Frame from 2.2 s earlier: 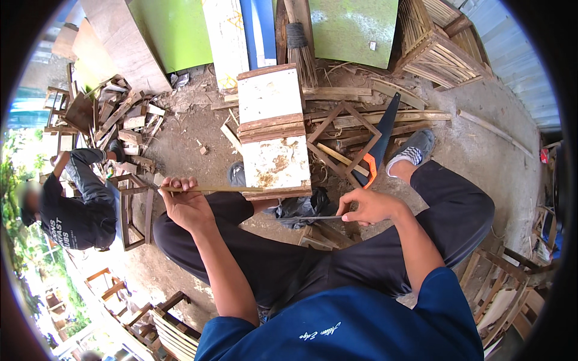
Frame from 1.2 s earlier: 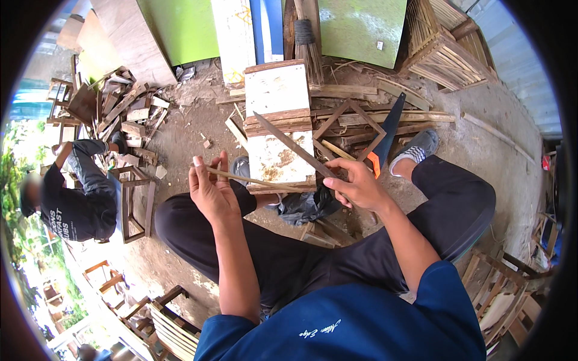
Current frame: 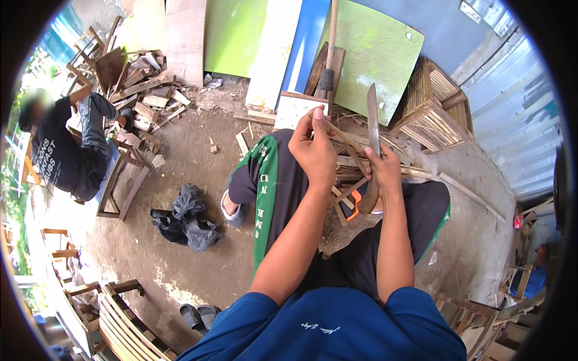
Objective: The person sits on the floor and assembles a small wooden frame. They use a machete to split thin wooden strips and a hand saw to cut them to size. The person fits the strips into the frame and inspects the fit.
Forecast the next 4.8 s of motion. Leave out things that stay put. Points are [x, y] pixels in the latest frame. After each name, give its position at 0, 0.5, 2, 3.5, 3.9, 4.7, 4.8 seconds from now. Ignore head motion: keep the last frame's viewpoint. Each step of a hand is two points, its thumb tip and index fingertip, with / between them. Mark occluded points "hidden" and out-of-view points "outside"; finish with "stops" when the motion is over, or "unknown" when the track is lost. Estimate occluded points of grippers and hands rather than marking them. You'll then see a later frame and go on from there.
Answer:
machete with wooden handle: [375, 147] [372, 141] [310, 166] [304, 187] [303, 186] [310, 185] [309, 185]
thin bamboo strip: [345, 138] [315, 137] [294, 176] [301, 175] [302, 171] [294, 170] [295, 173]
left hand: [319, 110]/[322, 108] [263, 118]/[270, 120] [274, 178]/[274, 175] [287, 180]/[289, 181] [284, 175]/[287, 178] [269, 176]/[284, 174] [260, 180]/[279, 170]
right hand: [366, 148]/[367, 147] [367, 147]/[365, 143] [322, 178]/[316, 176] [314, 199]/[308, 189] [316, 197]/[310, 188] [322, 198]/[317, 190] [321, 198]/[317, 190]

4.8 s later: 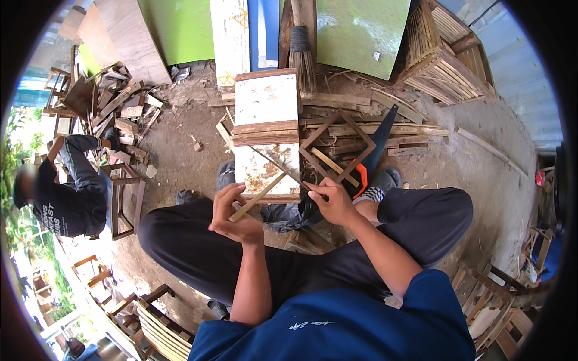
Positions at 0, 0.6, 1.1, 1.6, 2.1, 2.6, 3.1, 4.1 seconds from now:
machete with wooden handle: [296, 180] [280, 189] [262, 202] [259, 200] [260, 201] [265, 204] [273, 197] [271, 196]
thin bamboo strip: [258, 197] [270, 194] [264, 197] [266, 192] stops
left hand: [212, 226]/[242, 192] [226, 210]/[258, 232] [208, 216]/[248, 243] [205, 216]/[251, 245] [208, 216]/[256, 244] [209, 214]/[256, 243] stops
right hand: [312, 194]/[307, 183] [299, 204]/[288, 192] [287, 211]/[275, 196] [285, 216]/[271, 199] [288, 216]/[275, 200] [290, 211]/[281, 201] [288, 206]/[278, 197] [295, 203]/[287, 192]

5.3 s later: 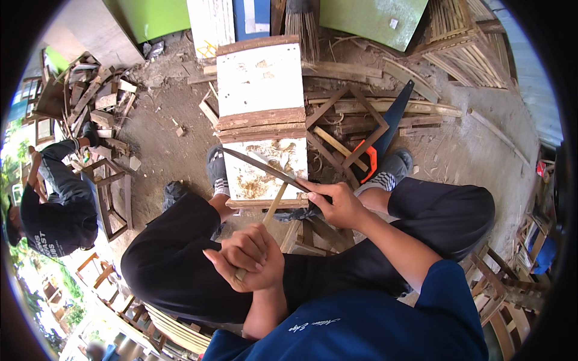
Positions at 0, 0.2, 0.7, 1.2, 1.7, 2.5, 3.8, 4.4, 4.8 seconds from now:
machete with wooden handle: [289, 180] [292, 174] [400, 123] [383, 131] [383, 141] [429, 130] [365, 158] [262, 209] [257, 211]
thin bamboo strip: [269, 215] [242, 229] [248, 121] [267, 127] [278, 121] [364, 145] [263, 227] [261, 233] [250, 223]
left hand: [200, 251]/[254, 274] [154, 260]/[203, 273] [132, 133]/[143, 147] [178, 116]/[207, 90] [255, 110]/[249, 93] [316, 181]/[328, 156] [239, 242]/[243, 226] [231, 270]/[247, 260] [196, 262]/[230, 257]
right hand: [312, 194]/[300, 179] [313, 189]/[306, 171] [378, 144]/[370, 129] [362, 143]/[355, 129] [357, 148]/[353, 152] [407, 116]/[402, 123] [376, 170]/[341, 175] [291, 229]/[284, 218] [283, 225]/[276, 220]

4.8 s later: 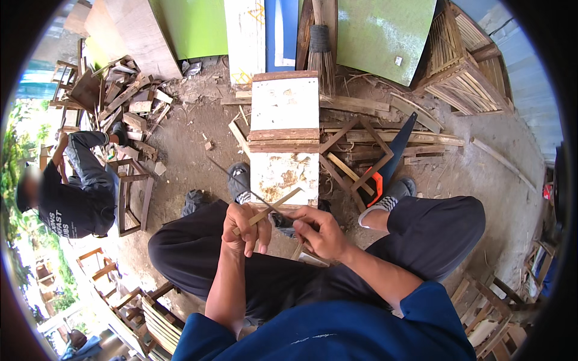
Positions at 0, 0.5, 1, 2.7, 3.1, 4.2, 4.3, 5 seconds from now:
machete with wooden handle: [274, 208] [276, 203] [279, 200] [287, 208] [300, 194] [296, 189] [293, 191] [304, 200]
thin bamboo strip: [268, 210] [281, 210] [274, 207] [279, 216] [279, 213] [187, 188] [203, 184] [313, 180]
left hand: [218, 235]/[246, 240] [250, 248]/[267, 248] [231, 242]/[253, 243] [239, 254]/[260, 248] [247, 250]/[266, 247] [134, 219]/[151, 210] [146, 208]/[163, 196] [238, 147]/[252, 138]
right hand: [294, 223]/[288, 219] [299, 225]/[293, 223] [300, 221]/[294, 218] [305, 222]/[302, 221] [306, 211]/[303, 210] [306, 205]/[302, 190] [302, 205]/[297, 187] [365, 191]/[349, 177]

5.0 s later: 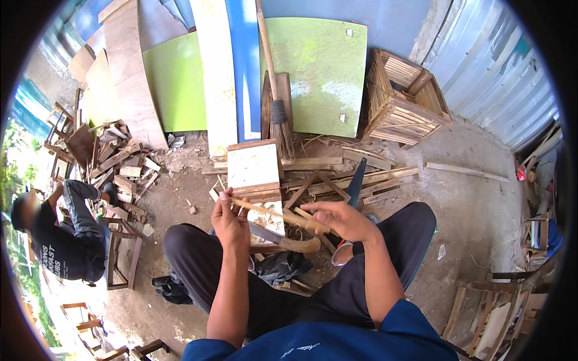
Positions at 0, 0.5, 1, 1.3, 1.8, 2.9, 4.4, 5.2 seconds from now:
thin bamboo strip: [275, 215] [369, 173] [348, 206] [347, 205] [363, 158] [353, 119] [304, 136] [258, 177]
small square wooden frame: [318, 199] [318, 199] [318, 199] [317, 203] [341, 183] [262, 185] [295, 178] [287, 171]
left hand: [220, 195]/[229, 189] [273, 188]/[276, 183] [264, 203]/[270, 201] [247, 214]/[254, 211] [255, 198]/[262, 197] [290, 185]/[307, 200] [252, 172]/[257, 155] [248, 170]/[254, 160]
right hand: [315, 215]/[303, 209] [360, 191]/[353, 190] [337, 215]/[334, 222] [326, 214]/[330, 220] [345, 183]/[353, 183] [349, 149]/[341, 161] [325, 178]/[319, 181] [280, 212]/[279, 213]

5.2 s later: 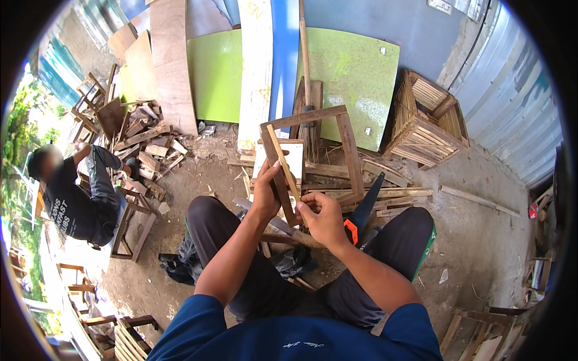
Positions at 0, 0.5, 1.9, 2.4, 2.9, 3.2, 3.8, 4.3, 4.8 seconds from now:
thin bamboo strip: [284, 168] [283, 166] [335, 156] [354, 130] [339, 153] [325, 190] [325, 187] [337, 158] [353, 169]
small square wooden frame: [312, 162] [303, 167] [314, 190] [325, 147] [319, 148] [318, 147] [315, 146] [313, 143] [317, 149]
left hand: [276, 159]/[283, 153] [277, 159]/[281, 154] [275, 168]/[292, 171] [280, 165]/[293, 176] [281, 160]/[290, 173] [274, 158]/[289, 164] [272, 157]/[287, 169] [272, 155]/[286, 161] [273, 155]/[283, 173]
right hand: [299, 203]/[298, 204] [300, 203]/[301, 200] [362, 186]/[355, 156] [362, 159]/[367, 155] [371, 175]/[369, 177] [372, 193]/[364, 189] [370, 188]/[361, 185] [363, 176]/[359, 171] [353, 178]/[348, 172]

